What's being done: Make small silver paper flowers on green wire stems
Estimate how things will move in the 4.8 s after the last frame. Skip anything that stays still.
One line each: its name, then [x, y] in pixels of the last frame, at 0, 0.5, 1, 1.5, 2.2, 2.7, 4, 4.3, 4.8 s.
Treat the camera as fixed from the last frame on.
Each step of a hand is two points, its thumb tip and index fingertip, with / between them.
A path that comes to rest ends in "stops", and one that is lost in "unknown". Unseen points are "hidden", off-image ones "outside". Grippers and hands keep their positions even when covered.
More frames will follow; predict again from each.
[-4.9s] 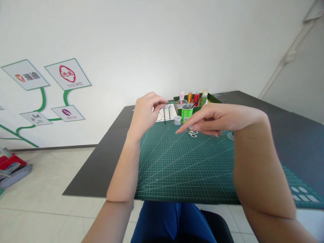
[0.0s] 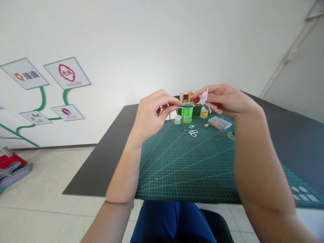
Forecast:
silver paper flower on green stem: [197, 103] [197, 103] [182, 84] [175, 81] [184, 83] [180, 79] [175, 75] [176, 74] [178, 79]
left hand: [178, 105]/[182, 108] [178, 104]/[181, 107] [169, 96]/[169, 95] [164, 95]/[164, 93] [171, 94]/[172, 94] [169, 91]/[169, 92] [166, 91]/[166, 89] [167, 92]/[168, 89] [166, 92]/[168, 91]
right hand: [198, 98]/[191, 100] [195, 102]/[191, 104] [199, 105]/[193, 107] [197, 108]/[191, 107] [176, 112]/[160, 98] [170, 103]/[159, 103] [177, 117]/[169, 116] [178, 116]/[169, 115] [177, 118]/[169, 120]

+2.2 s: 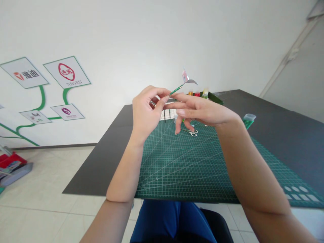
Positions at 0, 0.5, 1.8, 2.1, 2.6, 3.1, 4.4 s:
silver paper flower on green stem: [183, 84] [178, 81] [173, 77] [174, 75] [177, 81] [184, 100] [196, 118]
left hand: [169, 95]/[171, 95] [167, 93]/[168, 93] [164, 93]/[164, 90] [166, 93]/[166, 90] [165, 93]/[166, 92] [168, 103]/[173, 106] [179, 116]/[181, 119]
right hand: [174, 113]/[159, 99] [168, 104]/[158, 104] [175, 118]/[168, 117] [177, 117]/[168, 116] [175, 119]/[167, 121] [176, 119]/[168, 122] [198, 94]/[186, 96]

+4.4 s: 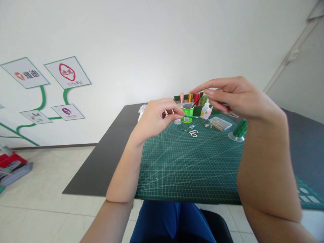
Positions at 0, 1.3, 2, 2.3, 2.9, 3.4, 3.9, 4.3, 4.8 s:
silver paper flower on green stem: [199, 117] [203, 104] [183, 80] [178, 79] [165, 78] [175, 82] [187, 82] [181, 80] [180, 83]
left hand: [182, 115]/[184, 118] [187, 107]/[185, 109] [169, 93]/[170, 92] [165, 92]/[165, 91] [155, 91]/[156, 90] [164, 93]/[164, 93] [175, 94]/[175, 94] [170, 93]/[170, 92] [169, 94]/[169, 95]
right hand: [203, 92]/[189, 94] [194, 108]/[186, 111] [192, 117]/[183, 119] [189, 123]/[183, 125] [190, 105]/[183, 110] [198, 94]/[199, 85] [171, 105]/[164, 103] [174, 98]/[167, 100] [173, 104]/[164, 102]

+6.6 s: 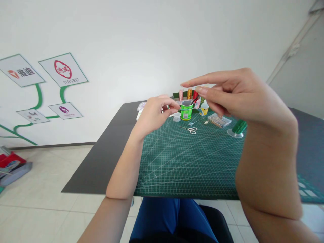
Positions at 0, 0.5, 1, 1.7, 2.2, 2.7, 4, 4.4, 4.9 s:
silver paper flower on green stem: [192, 109] [195, 111] [198, 109] [200, 94] [195, 83] [189, 79] [184, 91] [186, 93] [193, 104]
left hand: [175, 110]/[180, 111] [177, 111]/[182, 113] [181, 110]/[183, 111] [183, 100]/[180, 101] [178, 94]/[177, 89] [174, 92]/[175, 90] [170, 96]/[172, 98] [172, 101]/[176, 102] [177, 106]/[181, 107]
right hand: [196, 93]/[182, 90] [195, 91]/[183, 87] [201, 88]/[188, 84] [192, 97]/[181, 98] [189, 108]/[179, 106] [187, 116]/[175, 117] [191, 123]/[171, 122] [196, 108]/[176, 99] [198, 94]/[181, 86]

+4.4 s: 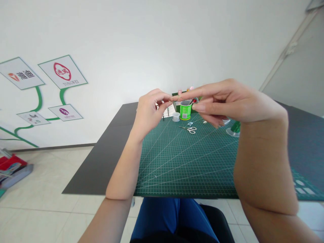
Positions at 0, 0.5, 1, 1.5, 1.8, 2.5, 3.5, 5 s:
silver paper flower on green stem: [184, 94] [191, 104] [193, 106] [196, 108] [199, 107] [201, 99] [194, 89] [196, 90]
left hand: [171, 101]/[175, 103] [175, 106]/[179, 107] [178, 108]/[180, 109] [183, 109]/[180, 111] [185, 108]/[180, 110] [183, 105]/[181, 103] [177, 99]/[176, 99] [180, 99]/[179, 100]
right hand: [194, 108]/[173, 100] [195, 95]/[179, 87] [197, 91]/[182, 83] [196, 93]/[182, 86] [196, 99]/[179, 92] [190, 106]/[177, 105] [191, 107]/[175, 104] [184, 111]/[171, 81]

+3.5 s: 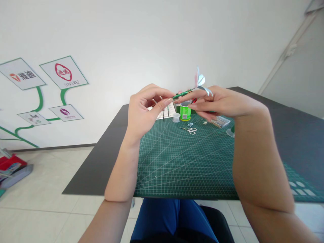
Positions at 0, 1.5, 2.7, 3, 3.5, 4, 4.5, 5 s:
silver paper flower on green stem: [192, 90] [195, 91] [184, 74] [177, 67] [165, 63] [175, 72] [174, 73] [169, 76]
left hand: [175, 100]/[175, 99] [179, 100]/[177, 100] [171, 92]/[171, 89] [166, 89]/[165, 86] [159, 85]/[159, 82] [164, 91]/[164, 88] [163, 90]/[164, 87] [155, 88]/[162, 86]
right hand: [190, 108]/[174, 105] [183, 111]/[170, 82] [187, 83]/[178, 92] [188, 83]/[185, 94] [183, 90]/[186, 103] [185, 104]/[189, 111] [180, 113]/[177, 120] [174, 121]/[167, 125]

